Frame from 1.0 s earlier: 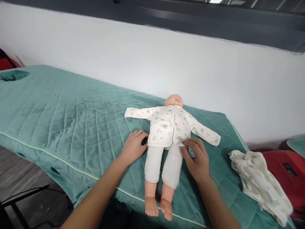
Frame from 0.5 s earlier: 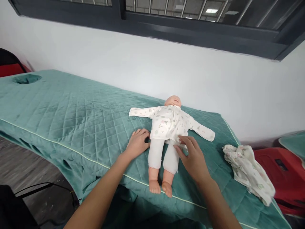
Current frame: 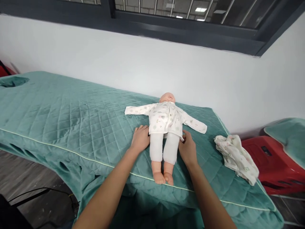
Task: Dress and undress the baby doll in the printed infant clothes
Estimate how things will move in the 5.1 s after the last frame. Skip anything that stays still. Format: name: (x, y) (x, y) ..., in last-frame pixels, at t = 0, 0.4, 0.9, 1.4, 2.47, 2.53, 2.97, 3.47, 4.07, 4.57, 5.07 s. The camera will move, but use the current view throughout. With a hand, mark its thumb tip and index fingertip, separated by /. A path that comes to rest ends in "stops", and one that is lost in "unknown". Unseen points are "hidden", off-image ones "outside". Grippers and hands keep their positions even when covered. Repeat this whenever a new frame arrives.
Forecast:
left hand: (150, 133)/(151, 135) (144, 134)/(144, 138) (145, 135)/(145, 139) (144, 134)/(140, 142) (155, 111)/(161, 114) (156, 109)/(162, 112) (162, 104)/(168, 106) (145, 100)/(151, 100) (132, 99)/(134, 98) (128, 100)/(130, 98) (132, 98)/(132, 95)
right hand: (178, 137)/(180, 131) (183, 141)/(184, 133) (173, 133)/(166, 122) (174, 115)/(174, 108) (186, 122)/(181, 123) (185, 120)/(178, 120) (187, 111)/(178, 111) (191, 111)/(185, 108) (198, 113)/(193, 109) (206, 117)/(204, 112) (204, 116)/(210, 111)

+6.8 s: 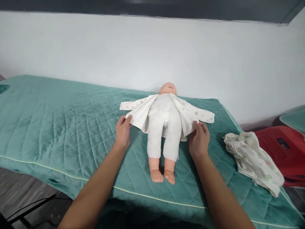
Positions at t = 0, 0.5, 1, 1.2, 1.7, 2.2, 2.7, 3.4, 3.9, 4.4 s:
printed infant pants: (253, 159) (253, 159) (253, 159) (253, 159) (253, 159) (247, 156) (254, 157) hidden hidden hidden
left hand: (132, 115)/(131, 121) (136, 128)/(134, 125) (146, 132)/(144, 125) (146, 132)/(145, 125) (144, 133)/(144, 128) (142, 150)/(143, 147) (156, 151)/(157, 141) unknown
right hand: (194, 121)/(195, 126) (199, 139)/(206, 138) (187, 138)/(194, 131) (187, 137)/(191, 130) (192, 139)/(194, 132) (231, 151)/(232, 142) (256, 146)/(269, 149) unknown

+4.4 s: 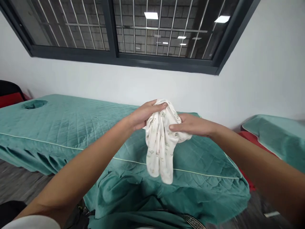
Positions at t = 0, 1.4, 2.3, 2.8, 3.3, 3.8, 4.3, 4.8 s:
printed infant pants: (163, 137) (159, 157) (161, 145) (165, 137) (163, 130) (159, 130) stops
left hand: (172, 105)/(173, 108) (165, 141)/(165, 142) (168, 130)/(167, 131) (168, 127)/(170, 122) (163, 119)/(165, 115) (158, 119)/(158, 116) (160, 124)/(161, 119) (155, 117)/(156, 117)

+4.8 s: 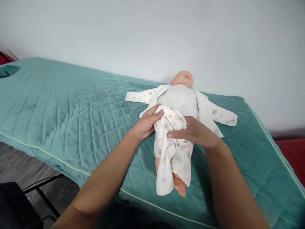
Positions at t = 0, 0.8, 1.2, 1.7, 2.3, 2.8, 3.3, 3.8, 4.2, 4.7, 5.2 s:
baby doll: (176, 109) (176, 109) (176, 109) (176, 113) (176, 114) stops
printed infant pants: (172, 146) (171, 144) (171, 145) (179, 169) (173, 176) (169, 173) (170, 171) (171, 166) (169, 164) (167, 151) (169, 153)
left hand: (166, 110)/(167, 108) (170, 117)/(173, 114) (171, 123)/(175, 118) (174, 167)/(182, 176) (155, 193)/(160, 179) (147, 183)/(151, 174) (150, 175)/(155, 174) (148, 150)/(146, 159) (147, 134)/(147, 141) (153, 119)/(155, 118) (150, 129)/(146, 131)
right hand: (167, 132)/(165, 125) (165, 136)/(162, 126) (168, 128)/(166, 121) (169, 146)/(170, 144) (170, 155)/(169, 151) (166, 154)/(169, 150) (165, 156)/(169, 150) (165, 155)/(165, 145) (165, 152)/(162, 143) (165, 148)/(165, 140) (165, 138)/(163, 134)

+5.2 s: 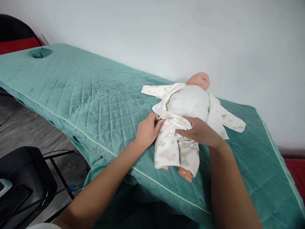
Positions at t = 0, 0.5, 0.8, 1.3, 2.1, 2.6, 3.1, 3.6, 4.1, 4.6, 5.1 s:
printed infant shirt: (190, 106) (190, 106) (190, 106) (193, 105) (190, 102) (194, 98) stops
left hand: (162, 120)/(158, 122) (160, 131)/(162, 130) (160, 122)/(160, 121) (161, 100)/(161, 98) (149, 99)/(150, 95) (167, 112)/(169, 113) (164, 122)/(164, 124) (175, 110)/(178, 110) (180, 112)/(175, 115) (174, 103)/(168, 106) (181, 105)/(171, 112)
right hand: (175, 129)/(174, 126) (178, 126)/(174, 122) (177, 126)/(174, 120) (194, 110)/(184, 115) (191, 126)/(188, 119) (195, 124)/(193, 116) (199, 122)/(198, 115) (190, 117)/(190, 115) (192, 113)/(189, 114) (200, 123)/(197, 120) (195, 116)/(186, 112)

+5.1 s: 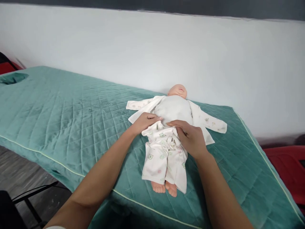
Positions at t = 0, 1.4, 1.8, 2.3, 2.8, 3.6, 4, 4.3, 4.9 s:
printed infant pants: (166, 153) (167, 149) (170, 146) (168, 149) (169, 148) (170, 150) (172, 149) (171, 149) (169, 151)
left hand: (163, 118)/(156, 126) (161, 116)/(160, 118) (157, 110)/(155, 113) (157, 120)/(155, 122) (153, 114)/(154, 113) (156, 118)/(157, 115) (159, 119)/(161, 115) (158, 119)/(159, 118) (161, 115)/(161, 114)
right hand: (178, 127)/(169, 124) (181, 122)/(181, 121) (194, 119)/(195, 117) (190, 121)/(193, 119) (191, 128)/(191, 125) (187, 126)/(188, 121) (189, 125)/(188, 119) (189, 125)/(189, 121) (186, 122)/(190, 121)

